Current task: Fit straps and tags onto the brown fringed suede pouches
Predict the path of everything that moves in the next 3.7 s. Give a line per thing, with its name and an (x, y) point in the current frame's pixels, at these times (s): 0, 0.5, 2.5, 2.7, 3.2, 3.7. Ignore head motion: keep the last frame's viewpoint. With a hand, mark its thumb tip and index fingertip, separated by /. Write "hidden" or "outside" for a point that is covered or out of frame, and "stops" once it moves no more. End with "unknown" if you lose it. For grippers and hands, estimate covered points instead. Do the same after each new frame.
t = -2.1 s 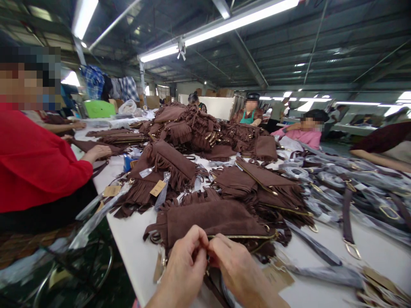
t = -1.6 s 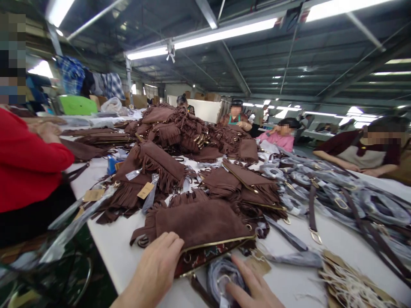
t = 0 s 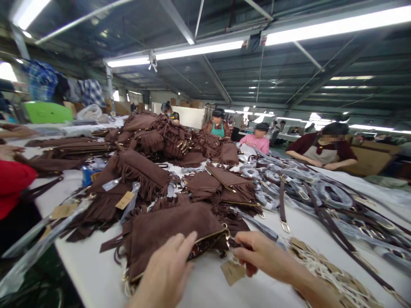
brown fringed suede pouch: (172, 233) (172, 238) (149, 162) (150, 172) stops
left hand: (183, 261)/(194, 236) (228, 230)/(228, 237) (133, 145)/(131, 142) (160, 196)/(168, 190) (187, 227)/(185, 231) (217, 247)/(216, 247)
right hand: (237, 248)/(243, 257) (241, 231)/(241, 234) (252, 231)/(248, 239) (245, 237)/(244, 247) (244, 248)/(232, 229) (230, 247)/(226, 249)

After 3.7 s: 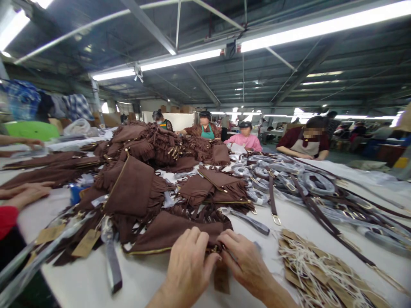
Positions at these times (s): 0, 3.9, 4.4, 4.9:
brown fringed suede pouch: (177, 233) (166, 240) stops
coiled strap in plastic wrap: hidden hidden (235, 275) (225, 271)
right hand: (221, 249)/(218, 252) outside outside (365, 283)/(384, 306)

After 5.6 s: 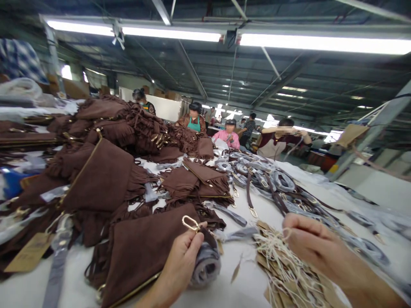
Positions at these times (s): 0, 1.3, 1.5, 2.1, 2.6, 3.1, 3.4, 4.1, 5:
brown fringed suede pouch: (148, 248) (148, 248) (148, 248) (148, 248) (148, 248) (161, 246) (157, 241) (156, 241) (163, 227)
coiled strap in plastic wrap: (204, 264) (208, 259) (207, 260) (217, 275) outside hidden hidden hidden (227, 285)
left hand: (205, 232)/(208, 229) (208, 247)/(210, 226) (214, 252)/(213, 241) (221, 277)/(216, 283) (201, 293)/(195, 265) (126, 250)/(127, 261) (128, 253)/(130, 258) (159, 279)/(169, 280) (183, 236)/(198, 228)
right hand: (265, 226)/(266, 240) (224, 237)/(225, 249) (224, 240)/(226, 253) (228, 256)/(234, 273) outside outside (155, 270)/(155, 286) (190, 272)/(191, 284) (202, 257)/(202, 265)

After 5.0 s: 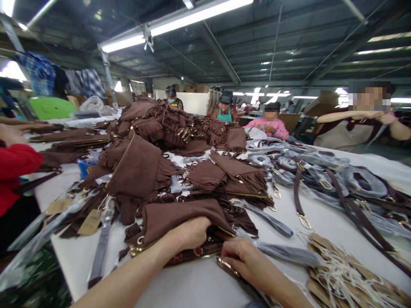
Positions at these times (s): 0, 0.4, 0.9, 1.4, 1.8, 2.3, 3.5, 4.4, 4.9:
brown fringed suede pouch: (183, 219) (185, 219) (180, 219) (180, 219) (179, 219) (177, 220) (170, 223) stops
coiled strap in plastic wrap: (257, 301) (256, 305) (243, 303) (240, 304) (240, 307) (239, 306) (226, 288) stops
left hand: (204, 231)/(222, 226) (204, 240)/(220, 225) (204, 237)/(213, 233) (203, 233)/(212, 233) (205, 235)/(211, 243) (204, 233)/(207, 240) (216, 236)/(220, 240) (214, 232)/(214, 241) (215, 234)/(217, 245)
right hand: (226, 259)/(226, 268) (223, 250)/(227, 258) (217, 245)/(216, 255) (215, 241)/(213, 250) (214, 237)/(210, 246) (214, 237)/(209, 244) (224, 235)/(222, 239) (222, 236)/(221, 239) (221, 239)/(218, 246)

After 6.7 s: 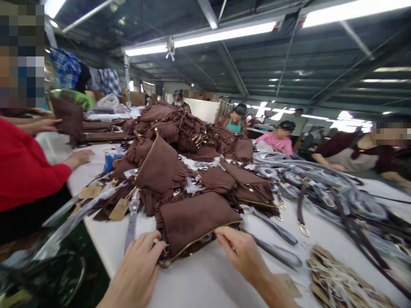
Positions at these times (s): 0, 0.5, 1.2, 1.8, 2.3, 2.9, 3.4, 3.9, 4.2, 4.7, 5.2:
brown fringed suede pouch: (196, 221) (198, 206) (205, 217) (201, 220) (201, 217) (195, 213) (208, 217) (151, 167) (146, 161) (141, 162) (145, 157)
left hand: (155, 262)/(171, 249) (175, 222)/(183, 227) (164, 225)/(174, 228) (141, 244)/(150, 242) (156, 237)/(155, 244) (150, 221)/(144, 227) (199, 199)/(201, 201) (159, 154)/(159, 149) (176, 177)/(180, 168) (160, 185)/(170, 176) (139, 164)/(146, 154)
right hand: (226, 231)/(217, 231) (249, 228)/(236, 217) (257, 233)/(249, 229) (159, 263)/(156, 263) (140, 270)/(153, 235) (248, 230)/(247, 233) unknown

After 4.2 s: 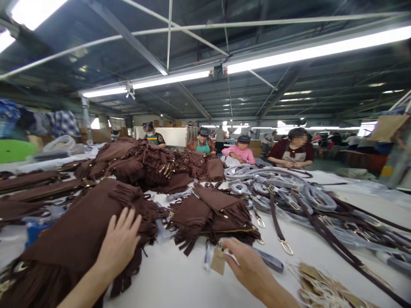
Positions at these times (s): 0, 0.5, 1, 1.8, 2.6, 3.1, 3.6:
brown fringed suede pouch: (90, 224) (85, 227) (91, 218) (93, 211) (82, 234) (73, 236) (73, 236)
brown fringed suede pouch: (191, 215) (192, 216) (191, 224) (194, 234) (198, 227) (171, 251) (166, 270)
left hand: (134, 236)/(140, 219) (111, 256)/(128, 235) (73, 236)/(88, 215) (69, 229)/(88, 209) (131, 248)/(142, 215) (109, 267)/(126, 257) outside/(142, 303)
right hand: (229, 256)/(222, 254) (207, 219)/(196, 216) (188, 247)/(182, 247) (116, 222)/(118, 221) (221, 190)/(220, 193) (207, 199)/(200, 192) (194, 300)/(191, 302)

